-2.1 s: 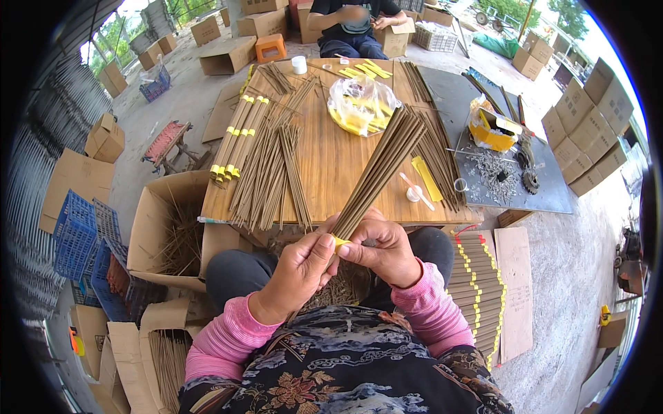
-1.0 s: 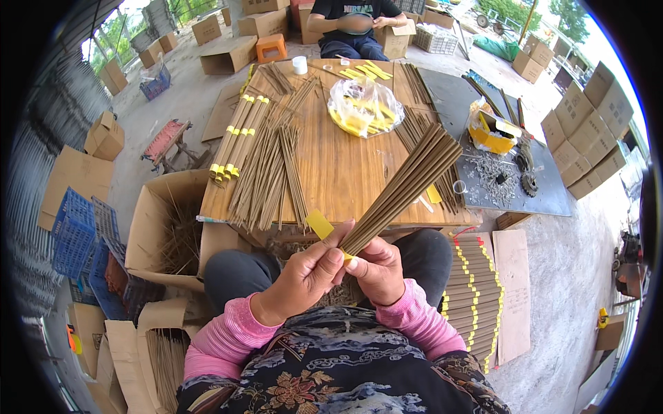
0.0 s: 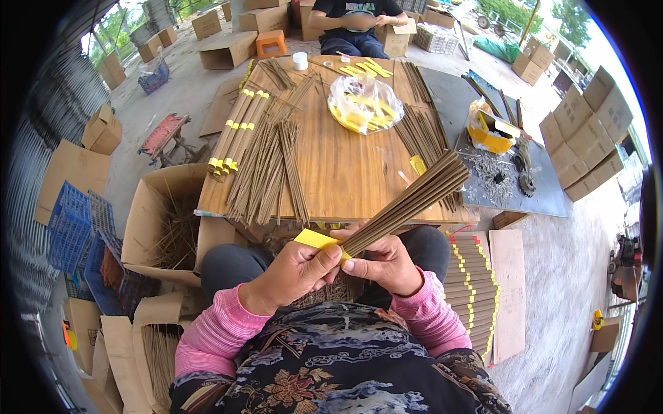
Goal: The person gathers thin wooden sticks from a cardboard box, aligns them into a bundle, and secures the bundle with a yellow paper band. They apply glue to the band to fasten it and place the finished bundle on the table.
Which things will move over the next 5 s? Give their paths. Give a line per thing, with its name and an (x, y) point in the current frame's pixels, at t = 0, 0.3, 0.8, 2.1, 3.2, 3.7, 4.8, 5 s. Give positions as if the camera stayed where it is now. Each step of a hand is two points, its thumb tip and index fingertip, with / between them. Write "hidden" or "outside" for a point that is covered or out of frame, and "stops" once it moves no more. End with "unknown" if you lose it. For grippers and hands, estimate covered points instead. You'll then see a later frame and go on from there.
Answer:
bundle of thin brown sticks: (380, 227) (376, 231) (374, 231) (367, 226) (359, 222) (359, 223) (348, 204) (346, 202)
yellow paper band: (321, 242) (327, 250) (331, 256) (339, 261) (327, 256) (332, 259) (327, 233) (327, 233)
left hand: (335, 249)/(344, 270) (343, 256)/(344, 251) (338, 260)/(337, 241) (323, 261)/(334, 227) (326, 262)/(333, 226) (327, 263)/(332, 227) (322, 250)/(321, 215) (325, 250)/(323, 212)
right hand: (349, 265)/(338, 240) (348, 245)/(346, 239) (346, 242)/(346, 241) (342, 234)/(339, 247) (334, 248)/(339, 231) (335, 247)/(340, 231) (333, 240)/(332, 214) (334, 241)/(334, 215)

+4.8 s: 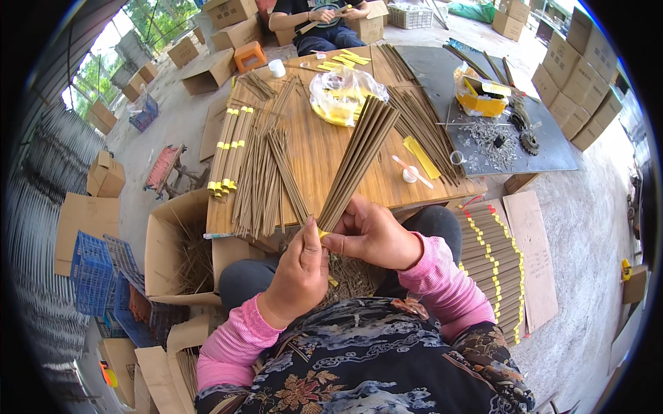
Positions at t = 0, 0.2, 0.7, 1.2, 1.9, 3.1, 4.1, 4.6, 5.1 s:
bundle of thin brown sticks: (337, 202) (334, 200) (323, 194) (325, 191) (319, 191) (325, 191) (333, 203) (331, 199) (326, 196)
yellow paper band: (322, 235) (321, 235) (315, 235) (314, 234) (315, 241) (319, 241) (327, 250) (326, 244) (323, 239)
left hand: (322, 252)/(312, 218) (324, 251)/(312, 215) (305, 240)/(322, 219) (304, 229)/(328, 219) (298, 234)/(325, 226) (307, 239)/(322, 218) (316, 248)/(325, 225) (317, 240)/(330, 227) (316, 234)/(334, 230)
right hand: (327, 241)/(322, 215) (328, 242)/(324, 216) (321, 245)/(342, 222) (321, 241)/(343, 214) (323, 246)/(326, 226) (324, 248)/(336, 232) (328, 253)/(332, 227) (326, 248)/(337, 238) (328, 241)/(341, 238)

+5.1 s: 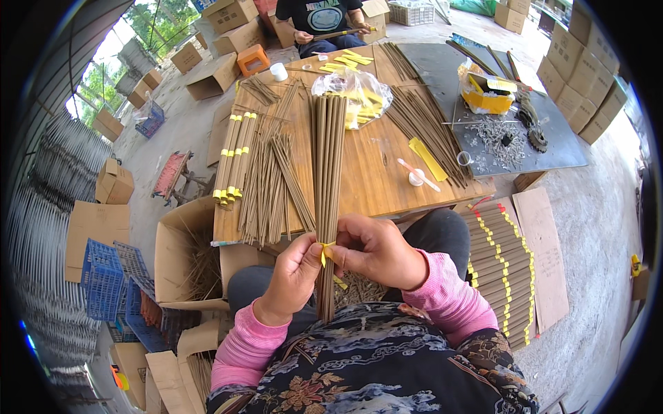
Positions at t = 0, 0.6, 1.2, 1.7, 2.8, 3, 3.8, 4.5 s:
bundle of thin brown sticks: (327, 207) (313, 195) (327, 183) (329, 183) (312, 179) (306, 183) (291, 192) (291, 191)
yellow paper band: (325, 252) (316, 226) (328, 210) (331, 212) (318, 204) (312, 209) (296, 222) (295, 221)
flat wooden glue spatula: (418, 175) (418, 175) (434, 163) (432, 170) (419, 174) (360, 207) (321, 235) (321, 236)
left hand: (317, 247)/(336, 241) (300, 220)/(321, 227) (316, 206)/(333, 209) (319, 209)/(333, 208) (301, 202)/(325, 201) (296, 207)/(321, 202) (286, 222)/(307, 210) (286, 222)/(309, 211)
right hand: (330, 253)/(344, 249) (425, 178)/(437, 173) (444, 185)/(444, 182) (441, 185)/(442, 189) (439, 195)/(431, 197) (395, 224)/(385, 221) (356, 251)/(350, 232) (357, 251)/(349, 233)

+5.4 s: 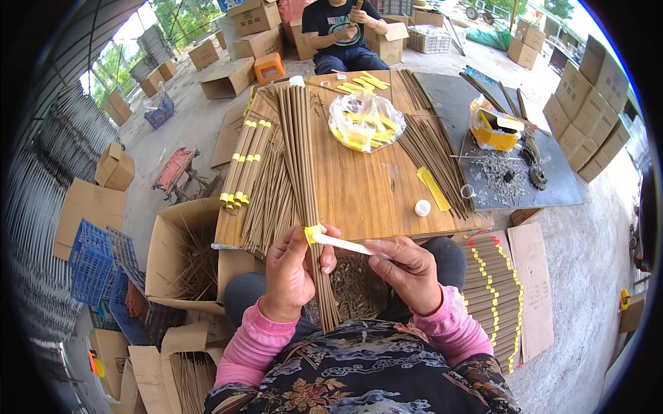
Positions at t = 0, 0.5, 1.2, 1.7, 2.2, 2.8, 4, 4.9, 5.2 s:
bundle of thin brown sticks: (308, 205) (315, 203) (318, 196) (320, 197) (317, 196) (331, 197) (339, 218) (334, 215) (339, 218)
yellow paper band: (313, 234) (319, 232) (323, 223) (324, 224) (322, 223) (334, 225) (335, 263) (329, 251) (329, 254)
flat wooden glue spatula: (345, 244) (358, 234) (362, 231) (358, 233) (429, 200) (426, 205) stops
left hand: (296, 231)/(323, 229) (304, 229)/(330, 229) (308, 220)/(331, 219) (309, 222)/(332, 219) (307, 220)/(327, 222) (324, 222)/(340, 218) (315, 257)/(348, 252) (319, 247)/(339, 234) (325, 255)/(339, 233)
right hand: (372, 265)/(368, 244) (381, 254)/(378, 233) (387, 249)/(384, 230) (386, 250)/(383, 231) (435, 212)/(438, 208) (414, 216)/(433, 194) (343, 273)/(331, 244) (342, 258)/(330, 239) (341, 254)/(328, 239)

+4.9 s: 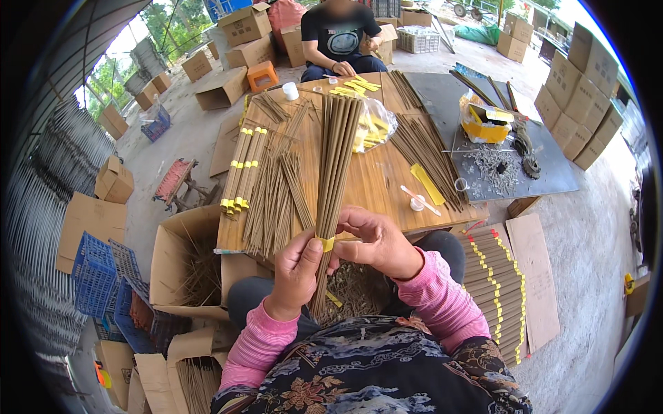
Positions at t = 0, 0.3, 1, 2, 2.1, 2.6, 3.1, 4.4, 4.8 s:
bundle of thin brown sticks: (329, 210) (334, 213) (338, 214) (319, 215) (318, 215) (299, 211) (267, 228) (286, 235) (292, 247)
yellow paper band: (326, 244) (327, 247) (331, 246) (320, 243) (319, 241) (304, 228) (297, 249) hidden hidden
left hand: (317, 241)/(335, 228) (323, 248)/(335, 228) (327, 246)/(337, 226) (303, 233)/(335, 229) (303, 231)/(334, 227) (292, 226)/(317, 219) (248, 204)/(254, 189) (253, 178)/(259, 175) (251, 185)/(266, 173)
right hand: (339, 250)/(327, 233) (337, 247)/(325, 234) (343, 245)/(324, 231) (330, 248)/(319, 228) (332, 244)/(319, 225) (331, 248)/(314, 207) (319, 286)/(313, 256) (304, 269)/(310, 267) (303, 283)/(307, 280)

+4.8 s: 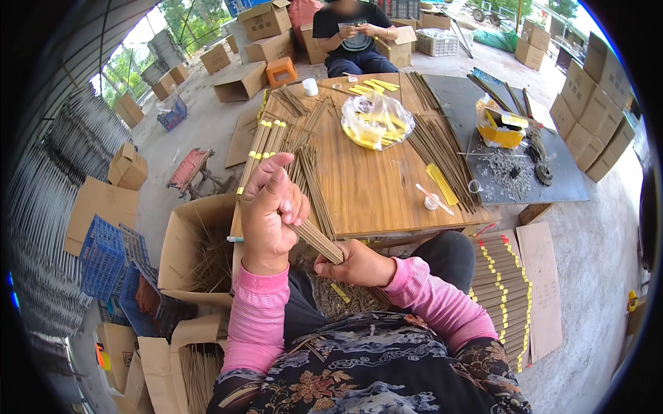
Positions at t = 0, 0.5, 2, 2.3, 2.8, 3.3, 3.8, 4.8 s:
bundle of thin brown sticks: (310, 233) (318, 236) (325, 235) (326, 241) (335, 240) (336, 242) (345, 230) (356, 279)
yellow paper band: hidden (343, 259) hidden hidden hidden hidden hidden (325, 314)
left hand: (276, 168)/(290, 159) (276, 162)/(289, 151) (318, 205)/(312, 180) (314, 193)/(318, 191) (328, 193)/(330, 211) (337, 201)/(334, 219) (373, 220)/(351, 215) (384, 254)/(392, 257)
right hand: (317, 271)/(320, 269) (337, 269)/(318, 230) (322, 254)/(327, 245) (323, 259)/(323, 245) (328, 255)/(330, 241) (330, 272)/(323, 232) (383, 222)/(389, 190) (387, 234)/(394, 237)

